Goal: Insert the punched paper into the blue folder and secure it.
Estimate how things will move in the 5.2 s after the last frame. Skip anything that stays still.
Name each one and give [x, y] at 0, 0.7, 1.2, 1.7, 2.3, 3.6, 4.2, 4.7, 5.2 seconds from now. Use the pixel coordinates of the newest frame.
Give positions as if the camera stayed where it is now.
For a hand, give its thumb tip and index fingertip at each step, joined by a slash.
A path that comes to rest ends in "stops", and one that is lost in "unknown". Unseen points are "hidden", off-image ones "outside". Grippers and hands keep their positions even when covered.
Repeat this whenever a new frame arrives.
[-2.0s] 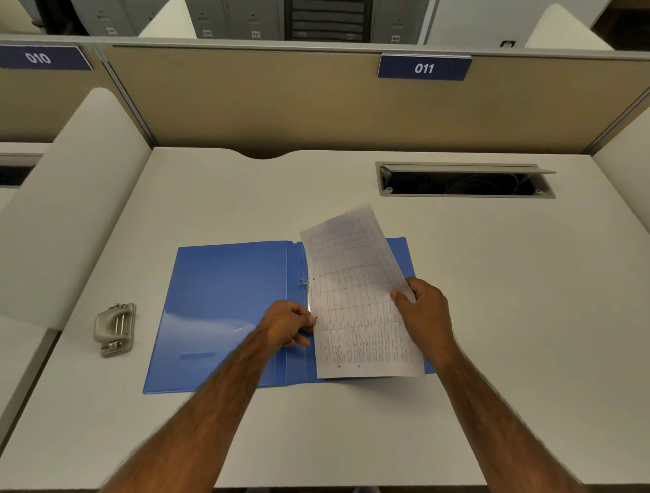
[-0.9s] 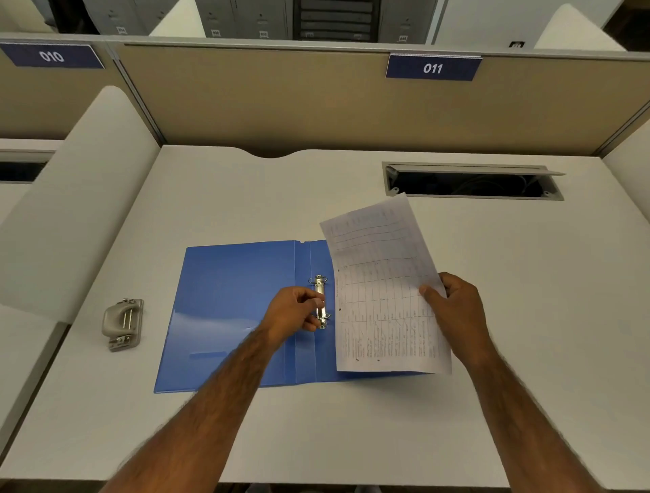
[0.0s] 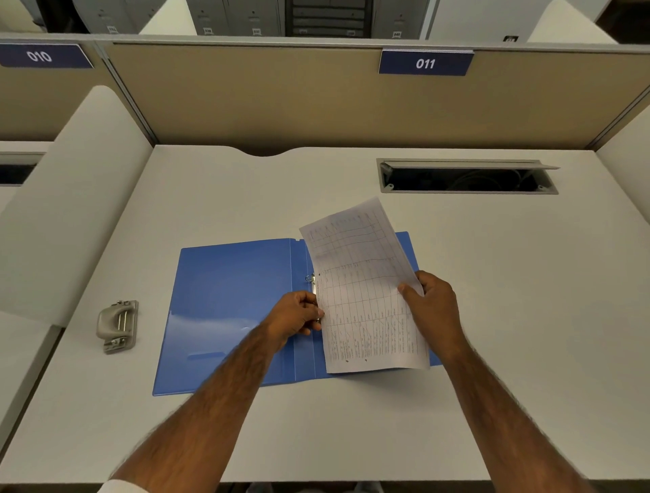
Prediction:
left hand: [320, 309]/[321, 306] [309, 272]/[304, 267] [320, 273]/[317, 275] [320, 275]/[317, 276] [319, 276]/[314, 275] [318, 274]/[319, 275] [325, 274]/[310, 281] [323, 269]/[310, 282] [324, 259]/[308, 280]
right hand: [403, 281]/[402, 284] [405, 277]/[406, 278] [403, 274]/[402, 273] [404, 276]/[404, 274] [402, 277]/[401, 275] [404, 279]/[405, 283] [413, 295]/[417, 300] [323, 326]/[322, 300] [305, 320]/[326, 296]

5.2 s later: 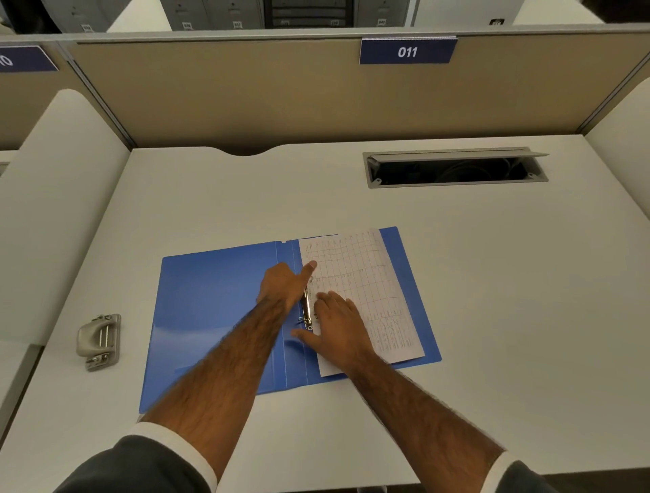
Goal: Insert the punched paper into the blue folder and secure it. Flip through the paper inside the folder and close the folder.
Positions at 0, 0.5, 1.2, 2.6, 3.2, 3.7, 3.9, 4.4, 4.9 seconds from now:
punched printed paper sheets: [359, 297] [359, 297] [355, 294] [346, 300] [329, 303] [304, 313] [306, 314] [302, 315] [293, 313]
left hand: [311, 261]/[295, 284] [313, 271]/[294, 284] [370, 332]/[372, 304] [361, 287]/[359, 297] [270, 291]/[261, 305] [206, 332]/[197, 346] [217, 327]/[201, 314] [363, 269]/[359, 285] [345, 278]/[343, 287]
right hand: [293, 326]/[315, 299] [299, 311]/[319, 291] [386, 341]/[408, 329] [370, 294]/[376, 292] [378, 295]/[383, 310] [383, 295]/[380, 305] [386, 292]/[381, 297] [355, 297]/[362, 273] [346, 303]/[364, 273]

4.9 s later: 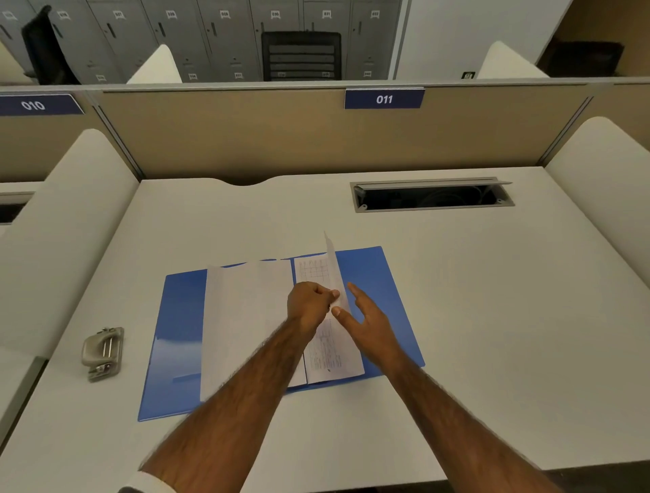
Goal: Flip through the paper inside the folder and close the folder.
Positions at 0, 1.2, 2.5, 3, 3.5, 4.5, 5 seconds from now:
punched printed paper sheets: [286, 319] [288, 317] [290, 322] [274, 322] [246, 328] [335, 305] [350, 312]
left hand: [334, 288]/[331, 296] [332, 287]/[335, 293] [204, 319]/[192, 334] [200, 321]/[197, 332] [201, 297]/[222, 311] [320, 309]/[311, 293] [340, 328]/[322, 298]
right hand: [334, 307]/[350, 282] [328, 311]/[343, 286] [352, 305]/[349, 297] [303, 292]/[298, 293] [229, 329]/[233, 334] [348, 284]/[346, 280] [385, 297]/[387, 301]

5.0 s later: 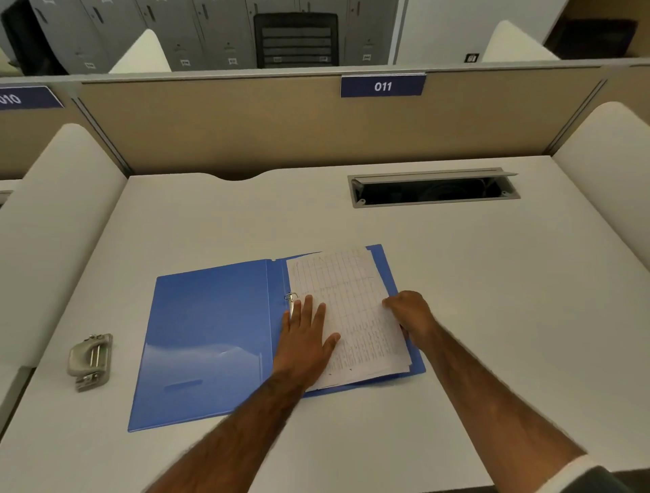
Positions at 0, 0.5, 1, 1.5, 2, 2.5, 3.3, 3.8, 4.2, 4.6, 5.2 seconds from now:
blue ring binder folder: [278, 328] [278, 328] [278, 328] [278, 328] [280, 327] [273, 326] [337, 301] [351, 313] [347, 312] [348, 306] [286, 237]
left hand: [337, 332]/[318, 301] [326, 333]/[313, 300] [293, 335]/[283, 304] [158, 350]/[148, 344] [132, 334]/[143, 350] [94, 295]/[144, 319] [316, 318]/[296, 293] [335, 334]/[317, 304] [330, 350]/[287, 321] [322, 316]/[308, 322] [244, 240]/[242, 241]
right hand: [383, 300]/[386, 304] [323, 328]/[337, 299] [309, 338]/[322, 306] [247, 409]/[237, 363] [256, 406]/[240, 373] [258, 405]/[259, 366] [372, 282]/[361, 282] [401, 332]/[407, 314] [391, 343]/[398, 323] [386, 336]/[395, 316] [330, 255]/[334, 249]

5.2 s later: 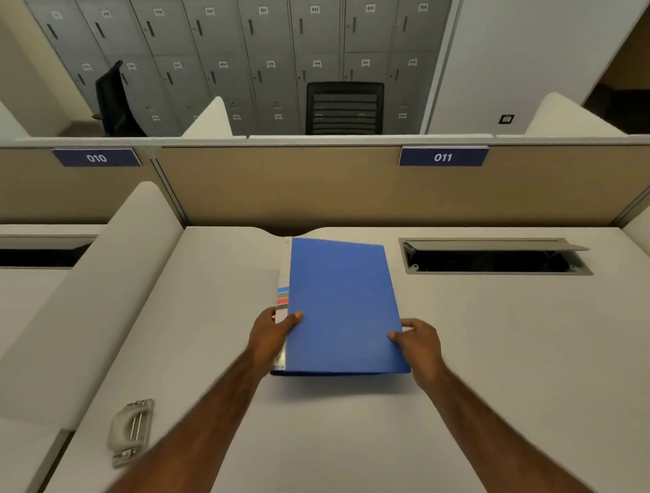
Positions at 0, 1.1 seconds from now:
blue ring binder folder: [339, 305] [328, 277]
left hand: [301, 311]/[297, 310] [318, 294]/[304, 272]
right hand: [390, 333]/[392, 324] [360, 302]/[373, 292]

